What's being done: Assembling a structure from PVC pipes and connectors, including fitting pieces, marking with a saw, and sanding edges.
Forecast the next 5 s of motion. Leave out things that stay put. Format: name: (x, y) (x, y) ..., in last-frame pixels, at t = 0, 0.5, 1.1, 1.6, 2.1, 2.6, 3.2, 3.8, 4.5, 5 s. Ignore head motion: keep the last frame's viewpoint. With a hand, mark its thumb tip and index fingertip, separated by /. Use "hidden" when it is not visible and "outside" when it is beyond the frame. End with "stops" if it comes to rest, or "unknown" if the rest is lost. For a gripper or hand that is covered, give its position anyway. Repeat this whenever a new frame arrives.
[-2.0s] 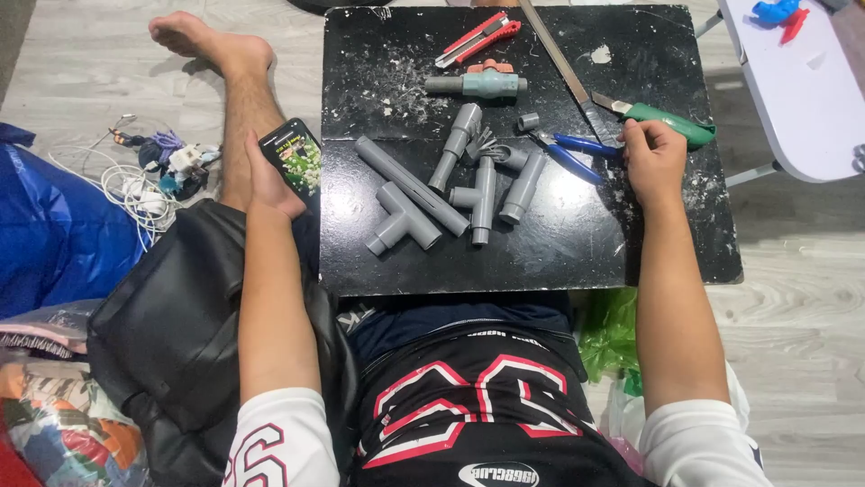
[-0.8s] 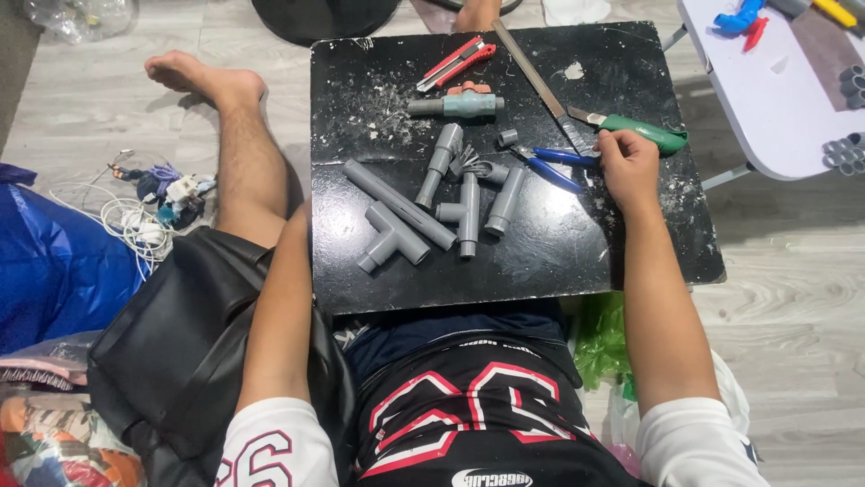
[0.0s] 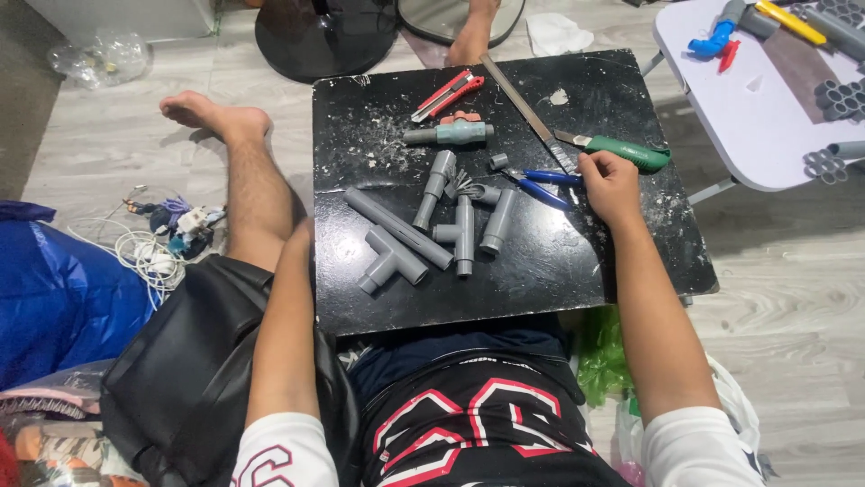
long metal hacksaw blade: (527, 114) (527, 114) (528, 114) (531, 109) (555, 93) (537, 96) (495, 116) (525, 109) (481, 127) (514, 110)
gray PVC pipe with wide stepped coupling: (435, 188) (435, 188) (440, 184) (438, 182) (435, 162) (428, 163) (442, 169) stops
left hand: (165, 114)/(172, 113) (339, 142)/(344, 131) (435, 182)/(437, 179) (442, 203)/(437, 171) (443, 177)/(418, 148) (437, 178)/(421, 161) (444, 189)/(433, 167) (453, 186)/(438, 157) (454, 186)/(438, 179) (453, 184)/(438, 178)
right hand: (583, 158)/(578, 168) (578, 152)/(578, 163) (564, 164)/(574, 157) (576, 156)/(581, 145) (602, 141)/(595, 133) (589, 139)/(583, 145) (538, 162)/(569, 169) (557, 141)/(553, 140) (529, 171)/(550, 182) (537, 160)/(549, 180)

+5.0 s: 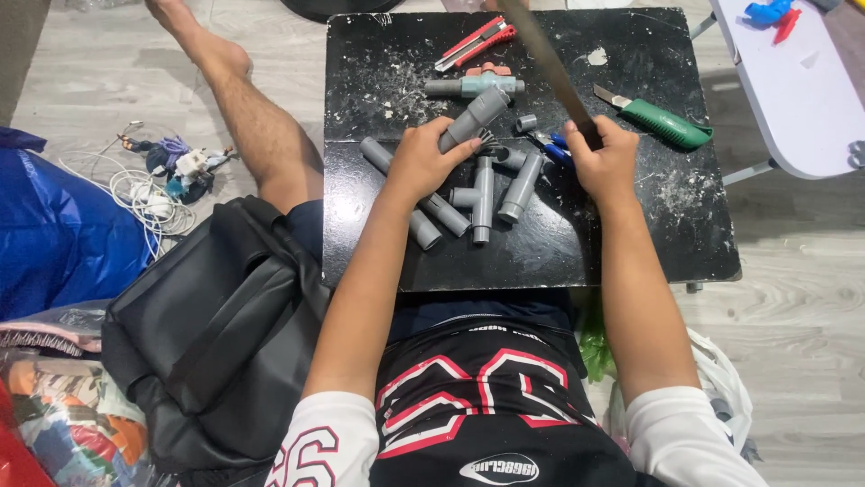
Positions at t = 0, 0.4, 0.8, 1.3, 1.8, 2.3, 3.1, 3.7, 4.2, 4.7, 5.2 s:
long metal hacksaw blade: (551, 68) (512, 84) (516, 84) (514, 89) (572, 76) (515, 81) (494, 78) (491, 77) (485, 88) (489, 85) (496, 75)
gray PVC pipe with wide stepped coupling: (468, 123) (472, 126) (471, 125) (471, 127) (470, 127) (471, 126) (459, 116) (436, 99) (427, 93) (461, 118) (450, 108)
left hand: (477, 145)/(460, 138) (477, 149)/(461, 139) (475, 147)/(460, 139) (475, 151)/(460, 137) (473, 151)/(461, 138) (473, 149)/(461, 135) (464, 138)/(450, 120) (445, 121)/(433, 113) (438, 119)/(425, 105) (466, 140)/(453, 122) (459, 129)/(445, 115)
right hand: (567, 126)/(577, 149) (552, 138)/(570, 153) (554, 138)/(574, 156) (557, 139)/(574, 153) (571, 126)/(579, 147) (555, 135)/(573, 151) (563, 130)/(555, 145) (558, 128)/(551, 144) (556, 134)/(550, 135) (559, 128)/(551, 142) (561, 127)/(551, 140)

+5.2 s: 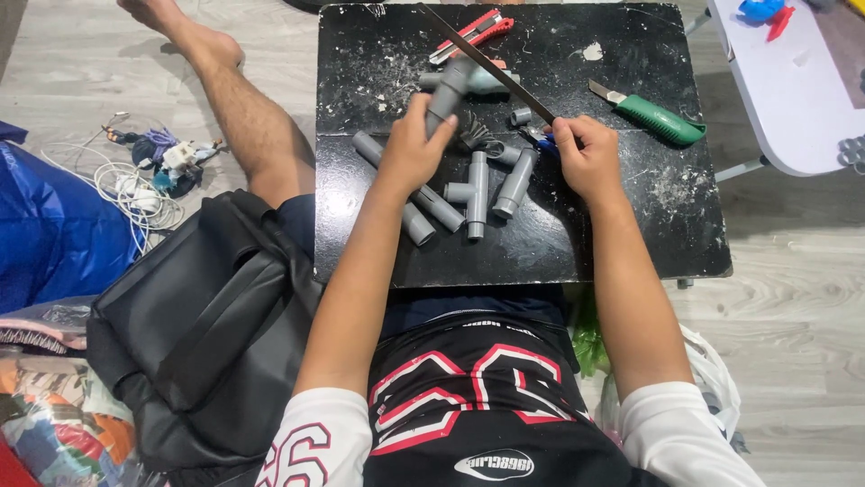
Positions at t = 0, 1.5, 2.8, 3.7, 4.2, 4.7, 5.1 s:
gray PVC pipe with wide stepped coupling: (445, 99) (437, 92) (455, 105) (457, 108) (433, 91) (439, 94) (425, 86)
left hand: (453, 120)/(439, 107) (444, 117)/(432, 100) (456, 127)/(446, 112) (455, 132)/(446, 116) (438, 116)/(429, 97) (440, 122)/(431, 100) (434, 114)/(424, 96)

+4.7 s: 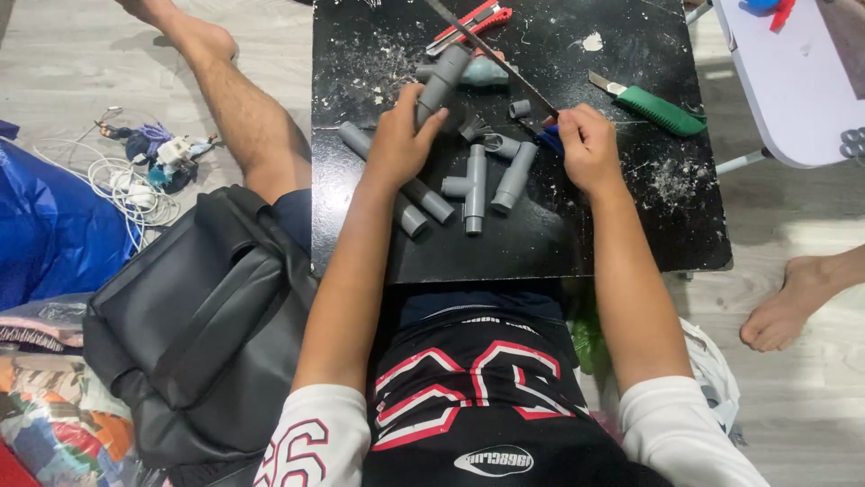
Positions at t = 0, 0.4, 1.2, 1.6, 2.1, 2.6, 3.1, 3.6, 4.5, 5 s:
long metal hacksaw blade: (492, 57) (483, 60) (481, 65) (476, 70) (477, 71) (477, 67) (481, 64) (480, 64) (490, 56) (491, 58)
left hand: (439, 116)/(429, 94) (432, 108)/(422, 90) (443, 119)/(435, 101) (443, 124)/(435, 110) (443, 124)/(434, 113) (451, 126)/(436, 109) (451, 123)/(436, 109) (441, 123)/(433, 102) (448, 114)/(436, 86) (439, 105)/(426, 77)

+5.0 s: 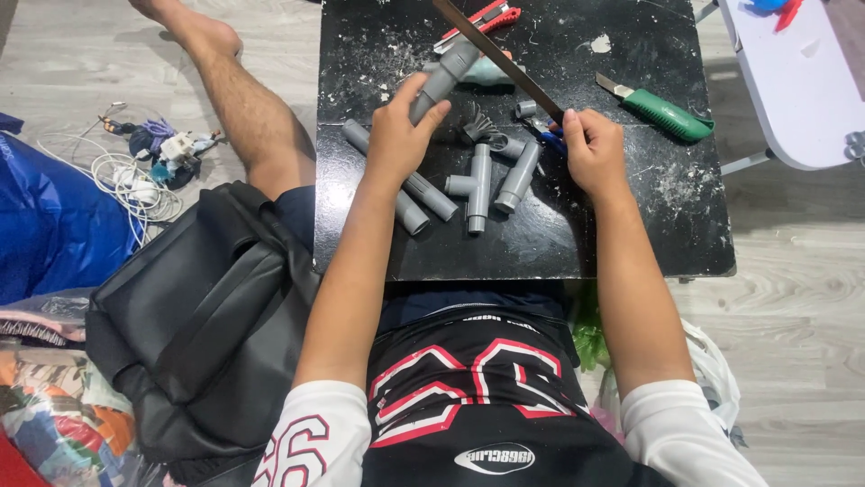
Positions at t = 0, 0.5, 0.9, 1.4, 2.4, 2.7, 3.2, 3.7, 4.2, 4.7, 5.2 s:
long metal hacksaw blade: (500, 58) (502, 56) (500, 58) (496, 58) (505, 70) (504, 70) (505, 70) (570, 42) (669, 70) (648, 87) (577, 47)
left hand: (447, 104)/(434, 75) (448, 97)/(436, 72) (441, 102)/(431, 78) (444, 107)/(433, 84) (450, 103)/(434, 85) (452, 106)/(436, 88) (454, 112)/(440, 91) (453, 111)/(438, 92) (453, 116)/(438, 96) stops
right hand: (567, 114)/(555, 129) (571, 114)/(556, 129) (569, 114)/(556, 129) (567, 117)/(556, 129) (556, 132)/(555, 129) (557, 131)/(554, 129) (557, 130)/(555, 129) (580, 113)/(570, 110) (595, 104)/(595, 99) (597, 105)/(593, 101) (591, 110)/(582, 111)

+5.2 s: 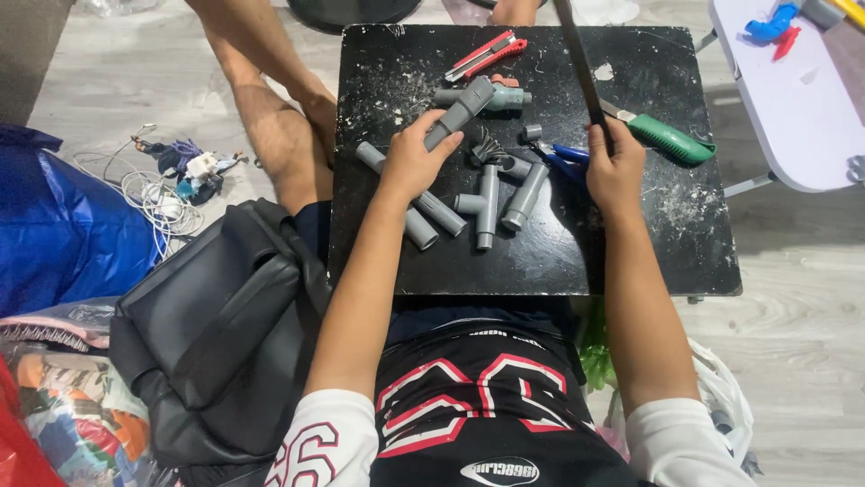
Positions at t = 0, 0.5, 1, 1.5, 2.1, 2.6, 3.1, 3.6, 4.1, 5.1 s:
long metal hacksaw blade: (581, 68) (500, 83) (499, 95) (495, 92) (500, 88) (498, 85) (497, 84) (500, 81) (502, 77) (494, 78)
right hand: (596, 126)/(586, 128) (563, 140)/(556, 151) (559, 148)/(554, 155) (559, 148)/(554, 153) (559, 149)/(554, 153) (562, 146)/(555, 148) (560, 144)/(552, 146) stops

